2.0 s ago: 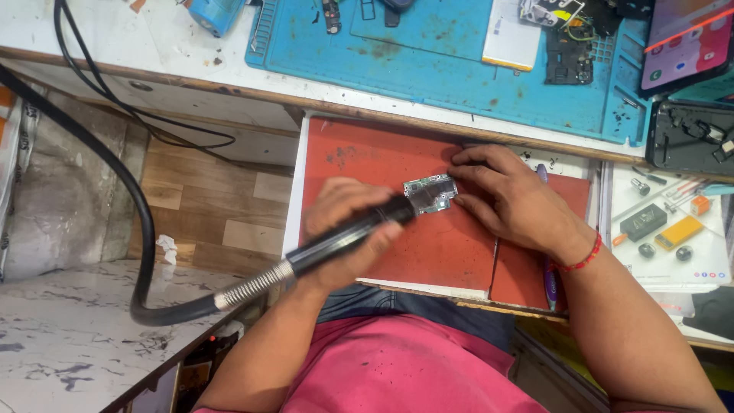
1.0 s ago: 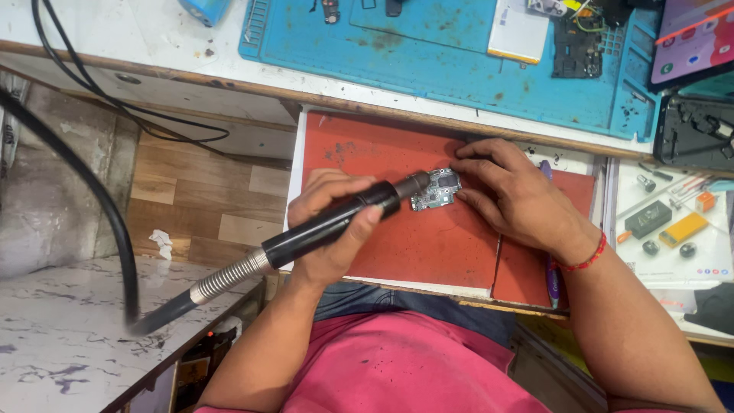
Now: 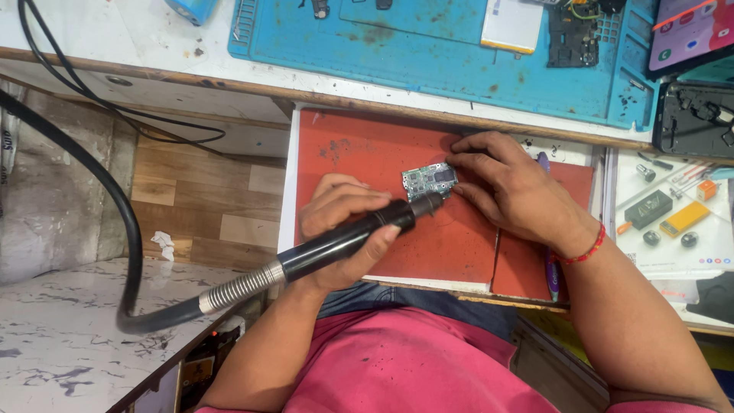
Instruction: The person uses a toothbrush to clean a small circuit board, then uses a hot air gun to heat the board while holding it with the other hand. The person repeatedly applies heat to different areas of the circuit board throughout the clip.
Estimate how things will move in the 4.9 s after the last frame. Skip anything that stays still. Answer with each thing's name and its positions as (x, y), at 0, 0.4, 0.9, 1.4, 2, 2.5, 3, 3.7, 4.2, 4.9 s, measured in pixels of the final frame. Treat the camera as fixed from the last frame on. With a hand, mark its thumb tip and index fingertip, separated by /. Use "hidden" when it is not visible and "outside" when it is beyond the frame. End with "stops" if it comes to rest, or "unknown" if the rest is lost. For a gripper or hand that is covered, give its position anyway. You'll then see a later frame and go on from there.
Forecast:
black hot air gun: (341, 240) (326, 230) (339, 236) (345, 241) (325, 224) (336, 233) (342, 230) (334, 242) (310, 247) (305, 247)
left hand: (397, 229)/(386, 201) (383, 213)/(370, 187) (397, 228)/(385, 199) (403, 235)/(392, 203) (380, 206)/(369, 179) (393, 229)/(383, 193) (402, 225)/(389, 191) (392, 231)/(380, 203) (367, 225)/(351, 199) (360, 227)/(348, 199)
right hand: (459, 192)/(451, 160) (460, 194)/(452, 162) (459, 197)/(450, 164) (464, 192)/(456, 161) (463, 195)/(452, 163) (461, 198)/(451, 164) (461, 197)/(450, 165) (470, 192)/(463, 161) (457, 209)/(443, 161) (453, 207)/(445, 164)

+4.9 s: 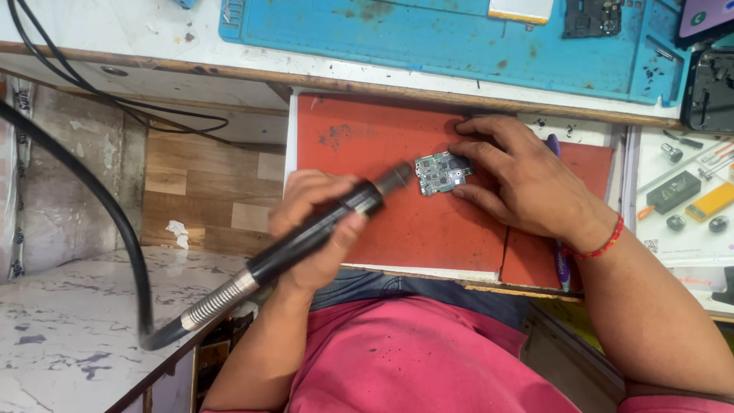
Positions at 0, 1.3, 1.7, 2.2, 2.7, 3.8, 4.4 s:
black hot air gun: (309, 237) (325, 215) (338, 219) (325, 213) (336, 219) (318, 212) (338, 228)
left hand: (363, 216)/(352, 187) (381, 198)/(369, 167) (394, 210)/(376, 172) (384, 199)/(370, 168) (396, 218)/(384, 178) (369, 194)/(359, 166) (400, 225)/(388, 190)
right hand: (461, 192)/(453, 148) (473, 173)/(463, 138) (469, 178)/(460, 142) stops

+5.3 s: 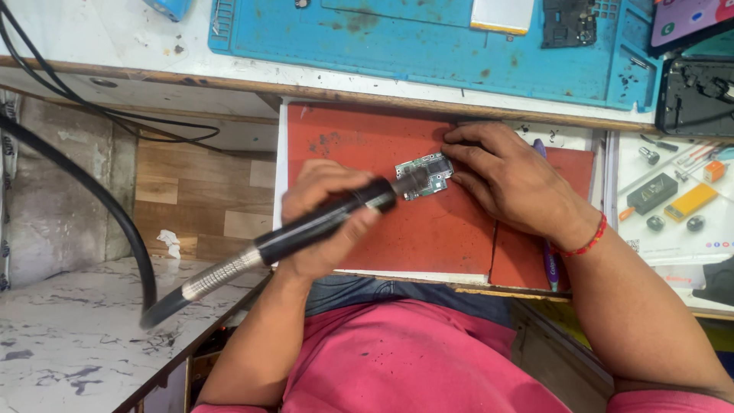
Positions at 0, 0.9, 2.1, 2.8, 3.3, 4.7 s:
black hot air gun: (320, 224) (328, 221) (334, 234) (331, 230) (335, 238) (322, 227)
left hand: (379, 214)/(368, 184) (388, 210)/(371, 177) (393, 229)/(382, 194) (394, 226)/(380, 192) (395, 234)/(383, 200) (377, 211)/(363, 185)

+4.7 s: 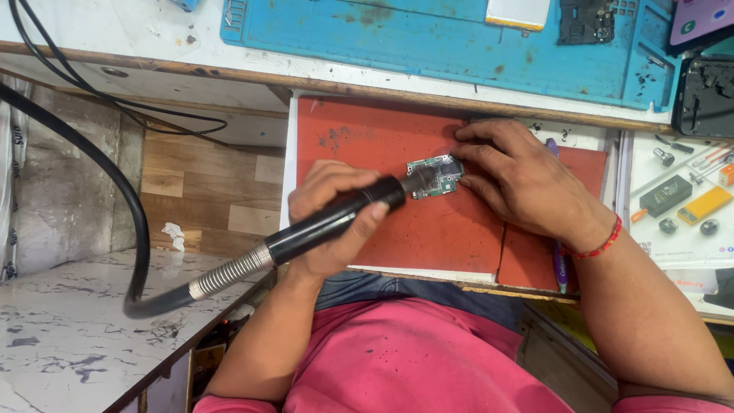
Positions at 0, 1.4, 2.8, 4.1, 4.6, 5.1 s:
black hot air gun: (329, 223) (330, 221) (349, 237) (333, 218) (339, 230) (345, 236)
left hand: (384, 208)/(371, 182) (385, 205)/(371, 180) (405, 236)/(393, 197) (391, 206)/(376, 171) (400, 227)/(390, 191) (406, 235)/(395, 196)
right hand: (465, 185)/(455, 149) (464, 193)/(452, 149) (475, 198)/(452, 155) (545, 371)/(566, 373) (493, 295)/(491, 274) (477, 179)/(468, 147)

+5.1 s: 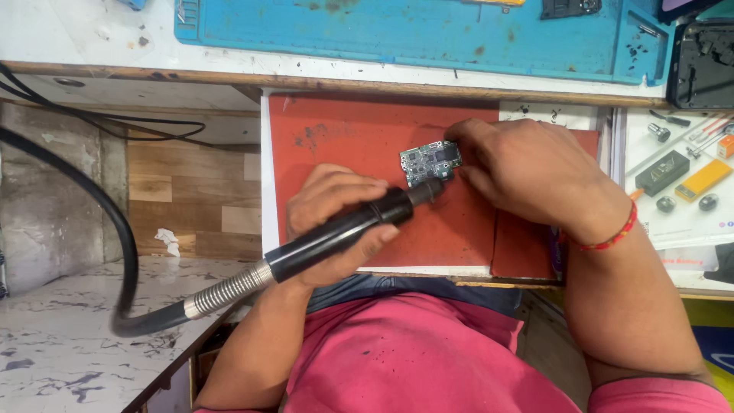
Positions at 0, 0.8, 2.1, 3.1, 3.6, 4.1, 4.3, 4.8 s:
black hot air gun: (333, 236) (313, 220) (319, 227) (318, 224) (311, 227) (315, 222) (313, 223) (325, 228)
left hand: (396, 231)/(381, 191) (374, 201)/(356, 169) (385, 219)/(369, 183) (374, 209)/(358, 174) (369, 211)/(353, 178) (375, 203)/(357, 167) (368, 206)/(353, 173) (381, 212)/(367, 182)

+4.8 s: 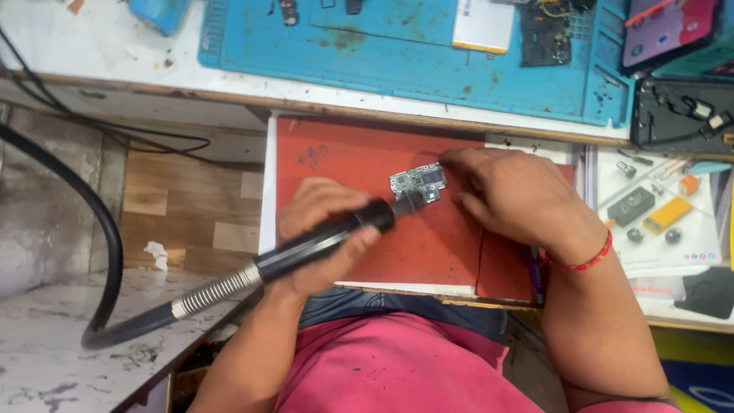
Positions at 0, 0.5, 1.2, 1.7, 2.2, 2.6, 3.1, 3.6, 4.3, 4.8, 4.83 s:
black hot air gun: (319, 243) (308, 231) (313, 232) (313, 232) (305, 235) (294, 259) (307, 257) (312, 251) (307, 241) (321, 256) (323, 260)
small green circuit board: (419, 185) (420, 188) (421, 187) (419, 187) (421, 186) (422, 189) (416, 186) (413, 184) (407, 191) stops
left hand: (373, 231)/(361, 202) (369, 222)/(353, 193) (374, 224)/(359, 192) (378, 226)/(361, 192) (366, 220)/(351, 191) (353, 242)/(338, 211) (365, 241)/(350, 209) (366, 238)/(351, 204) (364, 228)/(347, 194) (373, 239)/(356, 205) (375, 242)/(357, 206)
right hand: (459, 193)/(446, 156) (451, 189)/(440, 155) (457, 191)/(447, 157) (455, 193)/(446, 158) (456, 201)/(445, 158) (454, 209)/(439, 165) (447, 205)/(433, 160) (454, 196)/(441, 157) (448, 196)/(438, 169) stops

